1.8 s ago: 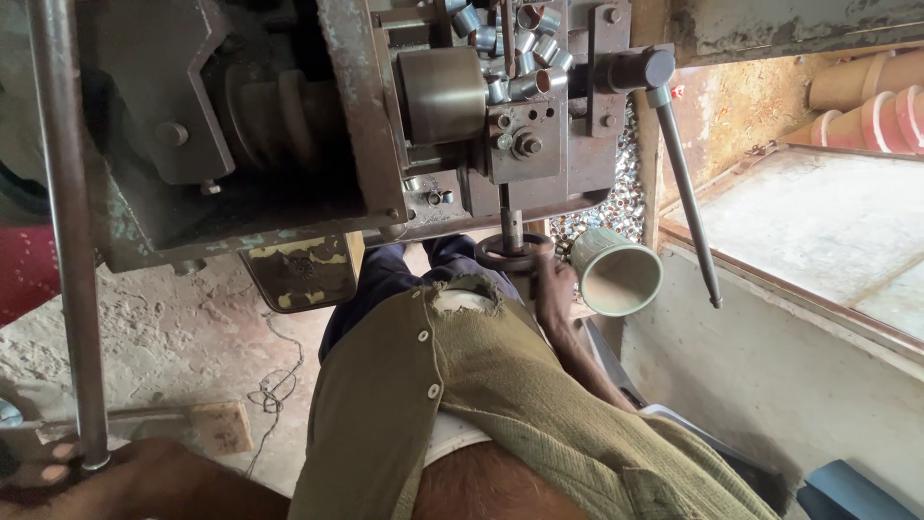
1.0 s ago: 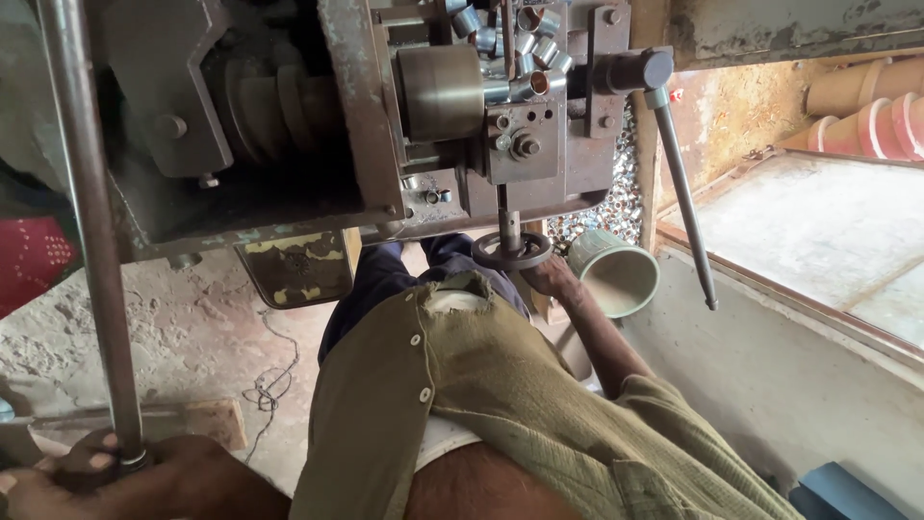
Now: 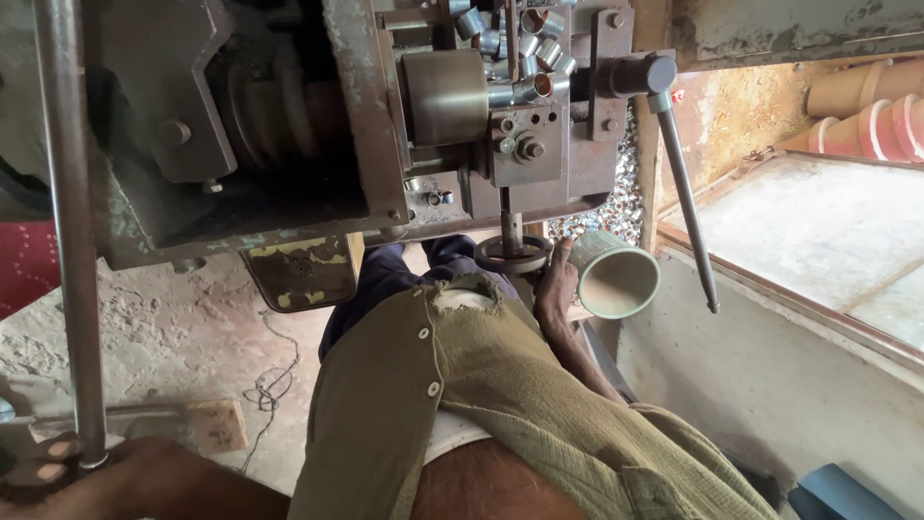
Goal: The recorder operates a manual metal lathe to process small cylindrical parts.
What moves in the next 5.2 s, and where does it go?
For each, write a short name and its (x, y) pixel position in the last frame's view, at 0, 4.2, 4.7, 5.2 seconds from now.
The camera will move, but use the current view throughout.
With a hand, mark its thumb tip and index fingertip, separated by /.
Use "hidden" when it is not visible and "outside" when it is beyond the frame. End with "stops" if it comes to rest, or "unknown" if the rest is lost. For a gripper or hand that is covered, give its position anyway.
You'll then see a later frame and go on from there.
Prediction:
right hand: (573, 245)/(532, 252) (532, 267)/(524, 264) (562, 240)/(527, 253) (575, 238)/(533, 258)

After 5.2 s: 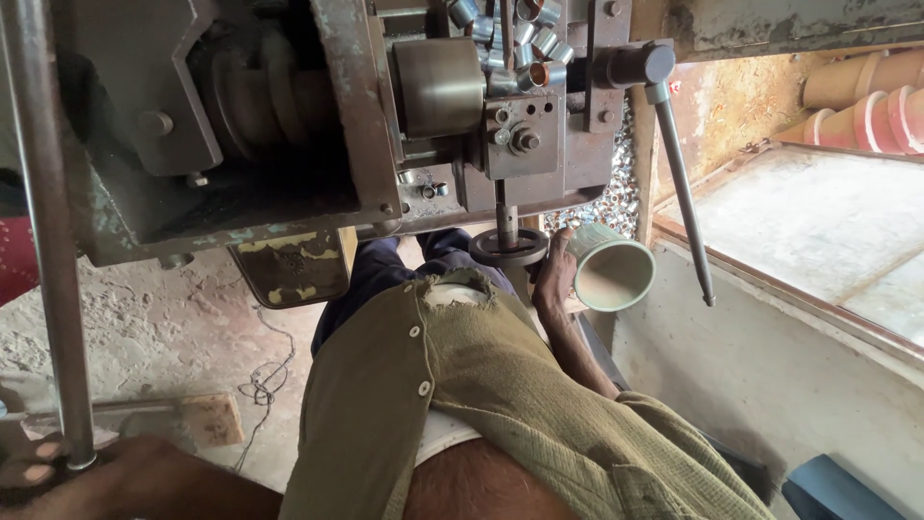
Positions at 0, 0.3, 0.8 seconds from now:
right hand: (572, 233)/(530, 253) (494, 258)/(481, 260) (492, 260)/(480, 260)

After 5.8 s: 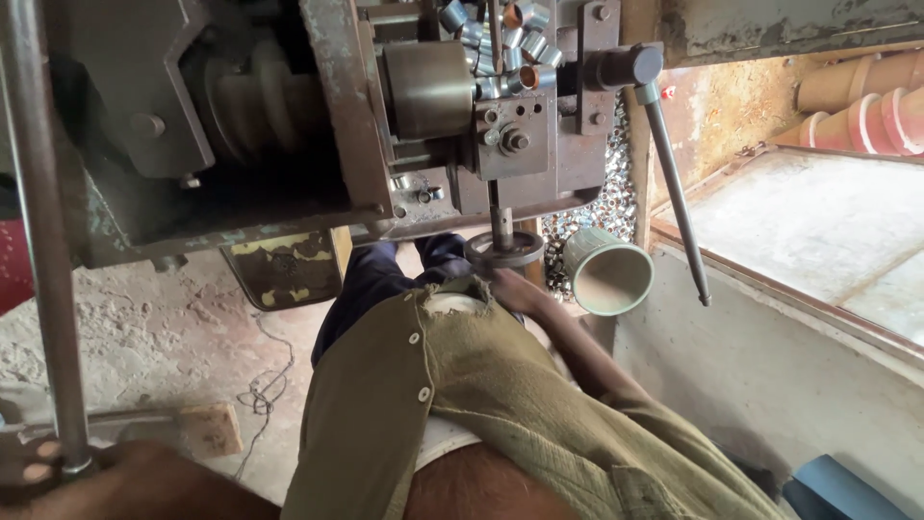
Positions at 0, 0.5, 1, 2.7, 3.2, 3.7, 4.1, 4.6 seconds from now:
long steel lever: (45, 220) (51, 222) (57, 224) (85, 222) (75, 224) (66, 226) (61, 228) (69, 229)
right hand: (496, 282)/(483, 270) (497, 277)/(487, 272) (545, 254)/(512, 264) (500, 257)/(484, 254) (494, 257)/(500, 245) (572, 241)/(531, 255) (576, 240)/(543, 272) (516, 262)/(508, 262)

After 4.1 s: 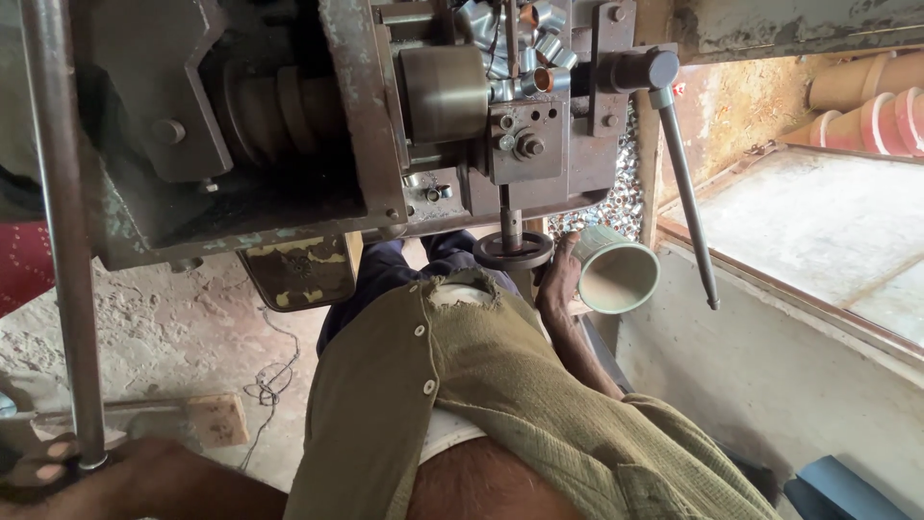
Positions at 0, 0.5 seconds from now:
right hand: (579, 238)/(545, 269) (519, 258)/(510, 259)

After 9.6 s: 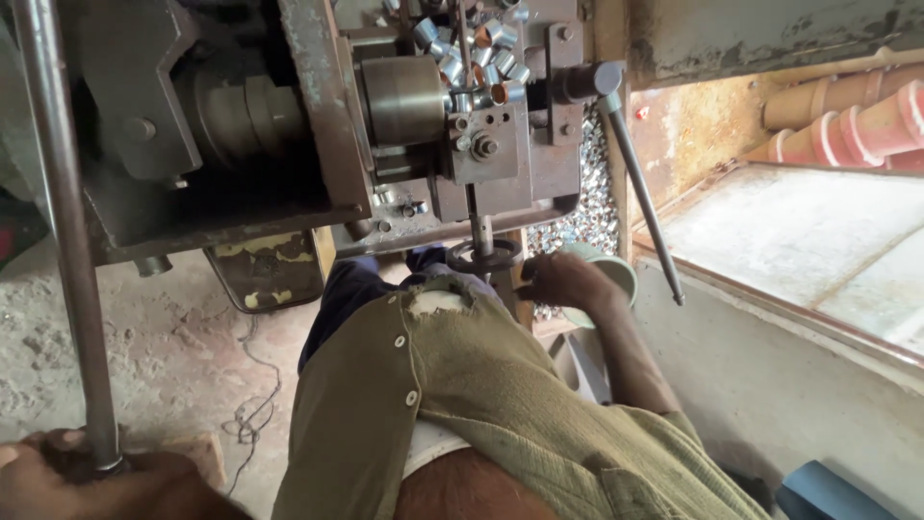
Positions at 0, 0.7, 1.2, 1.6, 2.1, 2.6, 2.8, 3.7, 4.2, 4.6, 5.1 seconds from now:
long steel lever: (69, 220) (77, 212) (88, 222) (89, 229) (100, 226) (95, 226) (101, 225) (113, 231) (95, 229) (95, 222) (102, 353)
bunch of small shiny metal sleeves: (476, 61) (476, 61) (482, 50) (457, 51) (452, 54) (447, 39) (438, 38) outside outside hidden hidden
left hand: (65, 468)/(20, 460) (120, 407)/(117, 406) (135, 406)/(137, 402) (141, 411)/(139, 406) (143, 402)/(145, 397) (133, 409)/(144, 406) (135, 408)/(144, 407) (155, 409)/(169, 409) (141, 426)/(169, 421) (163, 433)/(176, 421) (134, 432)/(151, 427)
right hand: (520, 286)/(529, 279) (527, 78)/outside (521, 89)/(505, 8) (482, 84)/(467, 45) (478, 81)/(485, 56) (463, 68)/(449, 50) (473, 70)/(447, 59) outside outside (552, 7)/outside (537, 139)/(528, 107)

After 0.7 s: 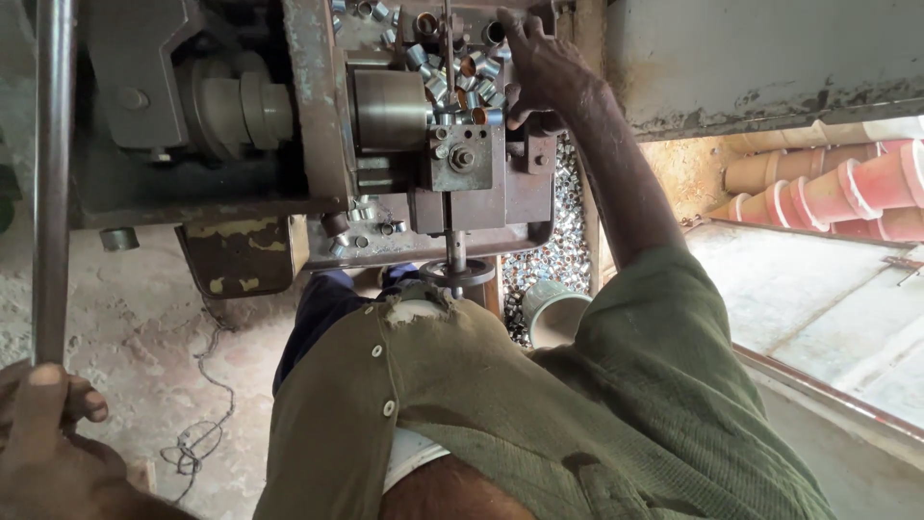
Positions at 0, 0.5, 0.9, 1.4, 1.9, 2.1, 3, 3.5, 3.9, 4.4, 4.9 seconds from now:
long steel lever: (53, 176) (63, 187) (64, 192) (75, 195) (71, 192) (75, 194) (86, 205) (70, 196) (69, 193) (48, 332) (76, 199)
bunch of small shiny metal sleeves: (463, 81) (470, 79) (447, 75) (443, 81) (439, 67) (431, 66) (372, 22) (372, 22) hidden hidden hidden
left hand: (58, 383)/(55, 383) (76, 384)/(79, 381) (82, 388)/(81, 383) (84, 382)/(87, 380) (73, 386)/(85, 386) (75, 388)/(85, 390) (96, 395)/(111, 398) (79, 406)/(110, 405) (100, 423)/(117, 410) (67, 422)/(86, 419) (73, 377)/(94, 381)
right hand: (509, 110)/(508, 14) (503, 119)/(493, 47) (468, 109)/(457, 73) (465, 108)/(472, 86) (451, 94)/(440, 76) (461, 96)/(437, 84) outside outside (534, 51)/(532, 30) (515, 161)/(509, 134) (413, 245)/(407, 214)

